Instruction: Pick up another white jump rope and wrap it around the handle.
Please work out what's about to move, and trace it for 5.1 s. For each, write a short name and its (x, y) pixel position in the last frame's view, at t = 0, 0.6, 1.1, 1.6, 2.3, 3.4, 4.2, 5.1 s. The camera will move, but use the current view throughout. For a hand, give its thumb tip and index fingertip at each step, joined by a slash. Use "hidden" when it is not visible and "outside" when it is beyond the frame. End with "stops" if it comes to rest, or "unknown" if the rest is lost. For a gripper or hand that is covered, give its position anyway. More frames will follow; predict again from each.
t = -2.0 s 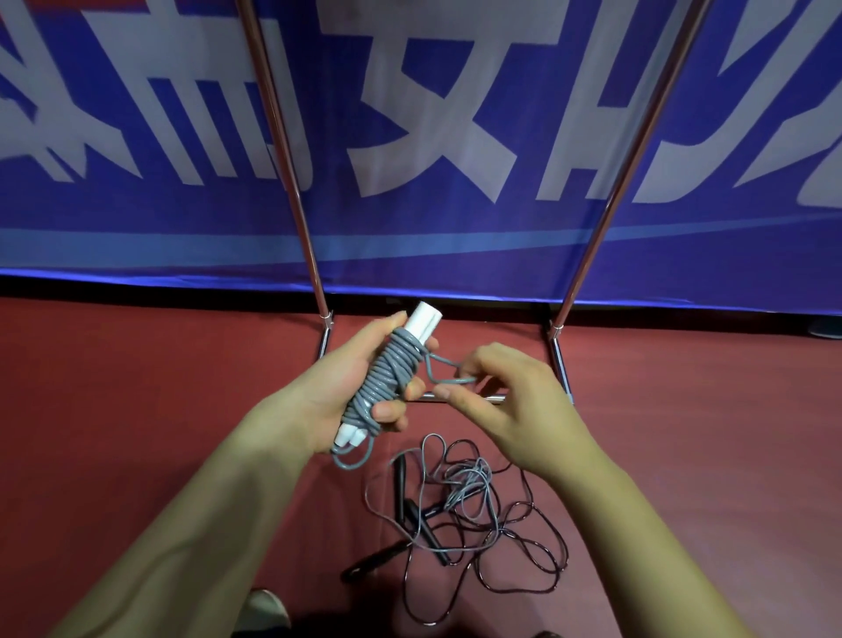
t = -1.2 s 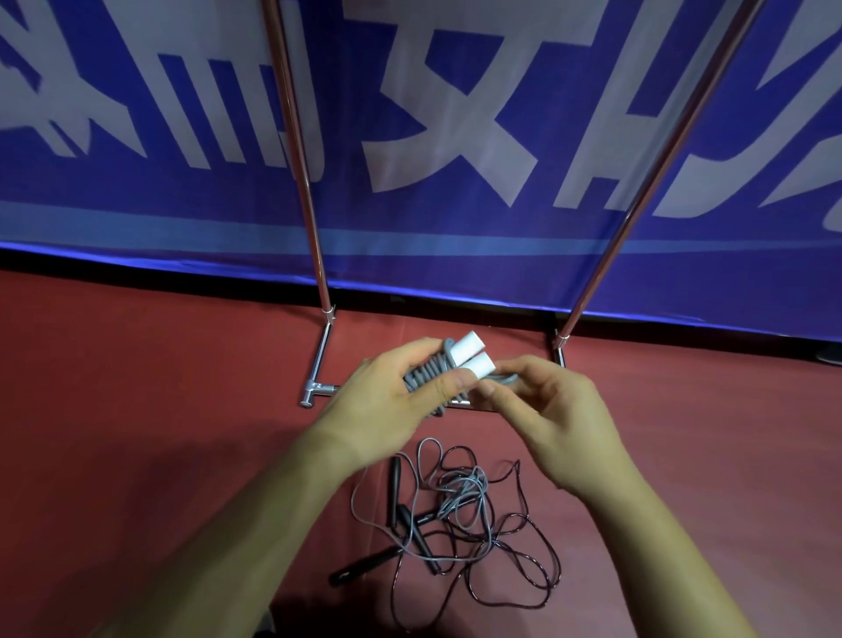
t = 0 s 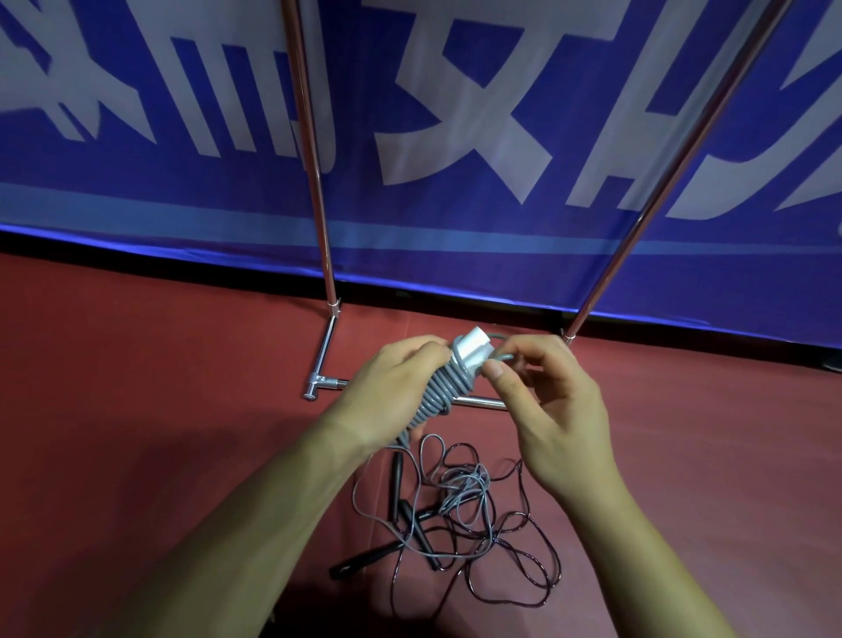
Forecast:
jump rope with white handles: (445, 381) (448, 377) (447, 389) (456, 387) (451, 381) (440, 372) (441, 380) (441, 408)
left hand: (449, 349)/(461, 373) (442, 344)/(460, 365) (470, 351)/(482, 360) (480, 357)/(493, 344) (463, 359)/(480, 351) (452, 367)/(449, 378) (454, 364)/(449, 376) (467, 377)/(474, 376)
right hand: (488, 368)/(490, 364) (486, 369)/(488, 362) (500, 357)/(505, 349) (501, 351)/(513, 360) (487, 367)/(481, 361) (454, 385)/(475, 384) (467, 372)/(462, 380) (476, 373)/(467, 367)

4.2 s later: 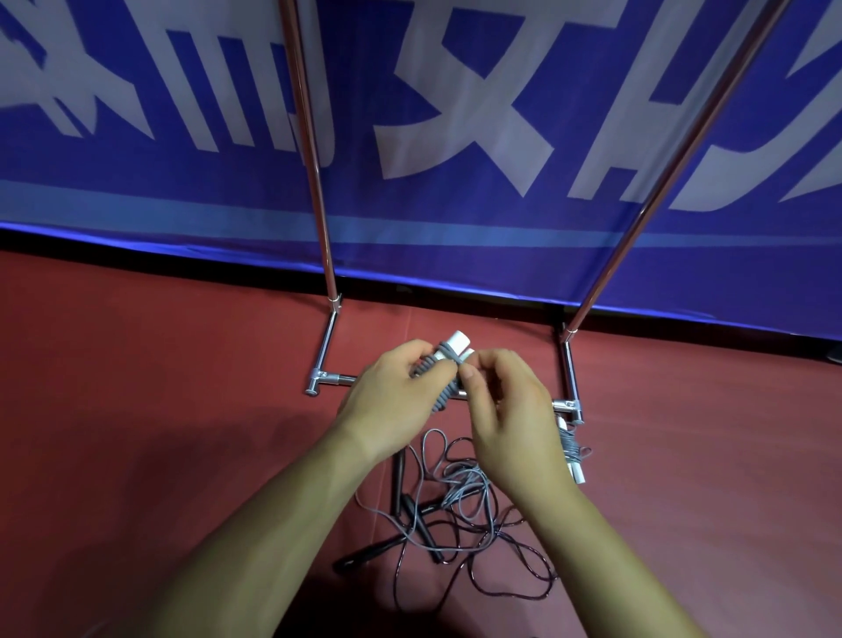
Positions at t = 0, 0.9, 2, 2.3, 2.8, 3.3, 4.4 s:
jump rope with white handles: (442, 374) (443, 402) (448, 359) (440, 349) (427, 354) (418, 390) (481, 338)
left hand: (455, 357)/(450, 370) (469, 371)/(475, 370) (454, 341)/(455, 356) (435, 318)/(435, 339) (468, 335)/(441, 362) (440, 326)/(441, 360) (479, 338)/(470, 322)
right hand: (469, 366)/(463, 374) (478, 366)/(469, 360) (463, 368)/(457, 374) (444, 374)/(450, 390) (442, 388)/(452, 404) (450, 406)/(430, 394) (463, 359)/(451, 366)

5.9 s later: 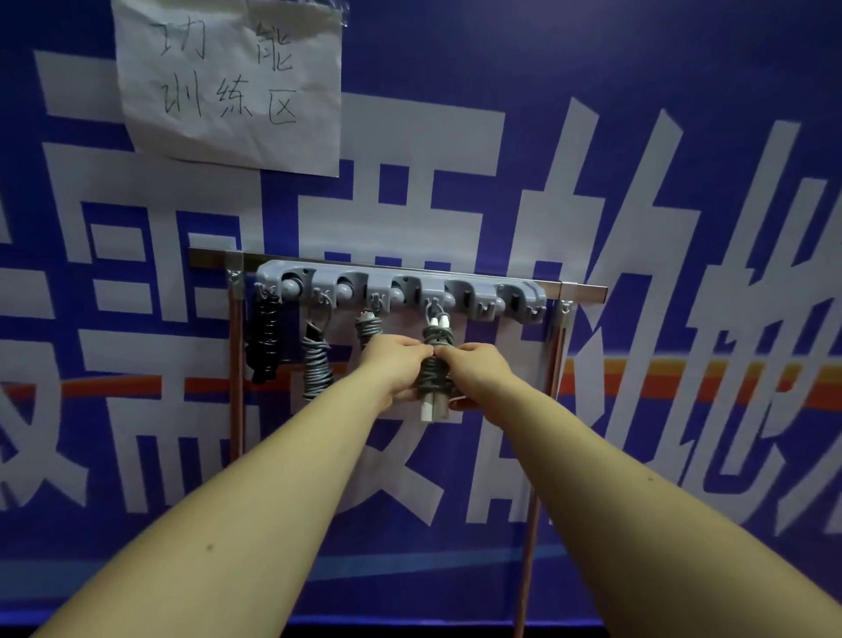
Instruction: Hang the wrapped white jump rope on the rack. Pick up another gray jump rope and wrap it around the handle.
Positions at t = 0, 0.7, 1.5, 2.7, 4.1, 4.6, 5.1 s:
left hand: (432, 346)/(430, 345) (397, 573)/(407, 572) outside outside outside outside outside
right hand: (438, 347)/(437, 361) (400, 589)/(384, 581) outside outside outside outside outside

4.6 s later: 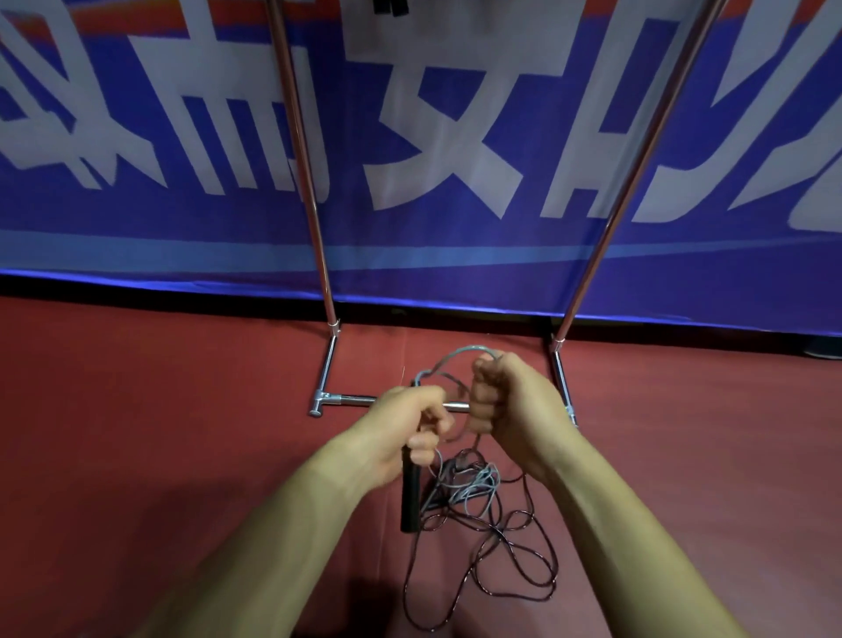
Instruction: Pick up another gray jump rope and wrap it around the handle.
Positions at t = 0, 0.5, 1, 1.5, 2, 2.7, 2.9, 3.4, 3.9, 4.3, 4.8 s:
gray jump rope with black handles: (445, 447) (451, 418) (470, 408) (452, 399) (444, 403) (462, 392) (449, 400) (461, 395) (443, 393) (465, 390) (459, 387)
left hand: (446, 417)/(454, 408) (454, 336)/(476, 356) (488, 386)/(468, 415) (468, 386)/(478, 375) (458, 336)/(468, 345) (473, 354)/(477, 371) (455, 328)/(469, 345) (483, 390)/(489, 389) (450, 329)/(464, 329) (480, 385)/(485, 369) (464, 352)/(467, 358)
right hand: (480, 368)/(489, 375) (457, 423)/(457, 418) (491, 355)/(483, 344) (494, 339)/(484, 364) (468, 412)/(475, 424) (492, 374)/(473, 355) (457, 401)/(460, 411) (507, 322)/(494, 322) (464, 409)/(469, 421) (511, 328)/(501, 337) (474, 389)/(489, 347)

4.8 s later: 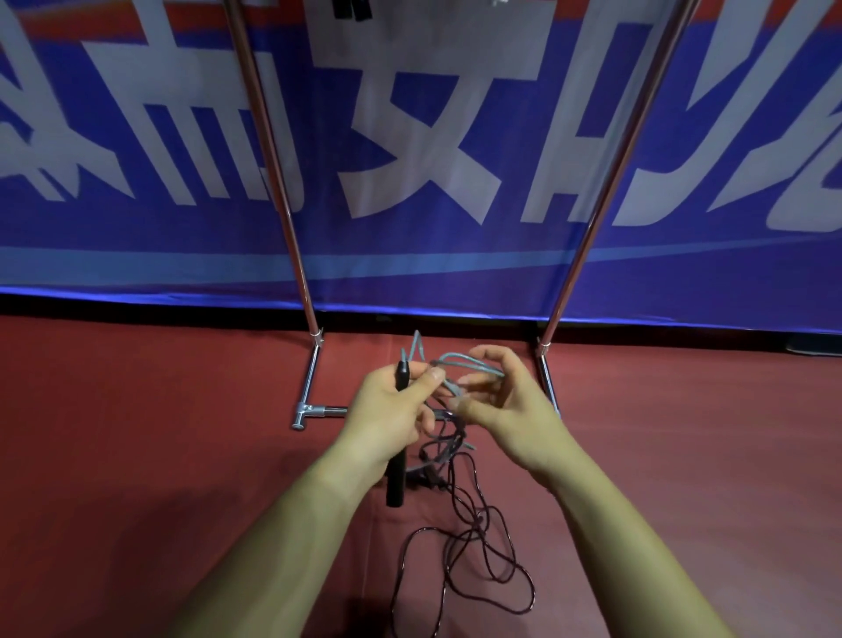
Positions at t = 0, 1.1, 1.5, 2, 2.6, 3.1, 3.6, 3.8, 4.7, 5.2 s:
gray jump rope with black handles: (428, 414) (404, 421) (430, 414) (454, 406) (433, 393) (402, 387) (444, 410) (454, 422) (397, 426) (434, 444)
left hand: (439, 370)/(443, 375) (387, 314)/(395, 327) (453, 397)/(459, 376) (472, 404)/(479, 390) (433, 358)/(432, 362) (369, 318)/(371, 320) (424, 359)/(428, 360) (476, 413)/(476, 416) (398, 325)/(408, 340) (461, 423)/(471, 414)
right hand: (450, 409)/(465, 364) (439, 417)/(443, 435) (489, 346)/(478, 362) (500, 319)/(481, 331) (451, 418)/(462, 411) (463, 452)/(472, 466) (493, 351)/(477, 365) (495, 339)/(477, 352) (435, 474)/(422, 407) (494, 337)/(472, 337)

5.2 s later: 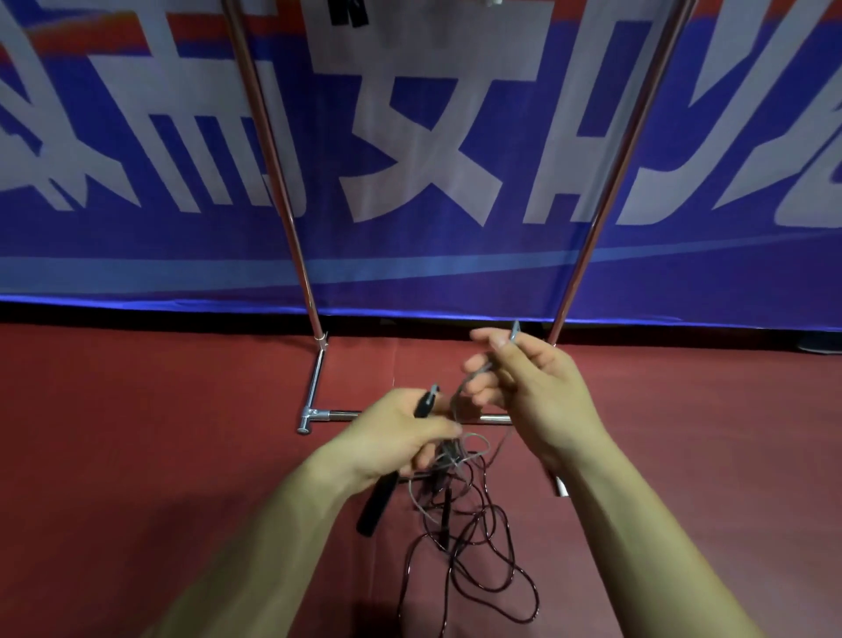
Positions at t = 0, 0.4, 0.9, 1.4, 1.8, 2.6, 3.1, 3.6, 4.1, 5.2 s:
gray jump rope with black handles: (434, 447) (430, 442) (426, 428) (429, 440) (415, 449) (444, 423) (445, 435) (468, 455) (466, 435) (454, 420)
left hand: (461, 426)/(471, 417) (431, 346)/(447, 348) (454, 401)/(463, 373) (440, 354)/(452, 354) (391, 331)/(423, 350) (438, 348)/(449, 363) (432, 343)/(448, 361) (436, 347)/(458, 380) (465, 405)/(443, 416) (426, 451)/(417, 459)
right hand: (493, 338)/(471, 339) (440, 425)/(433, 425) (512, 313)/(499, 344) (448, 435)/(445, 406) (466, 358)/(457, 391) (438, 383)/(425, 408) (418, 413)/(418, 427) (433, 446)/(414, 417) (492, 435)/(463, 380) (472, 425)/(443, 364)

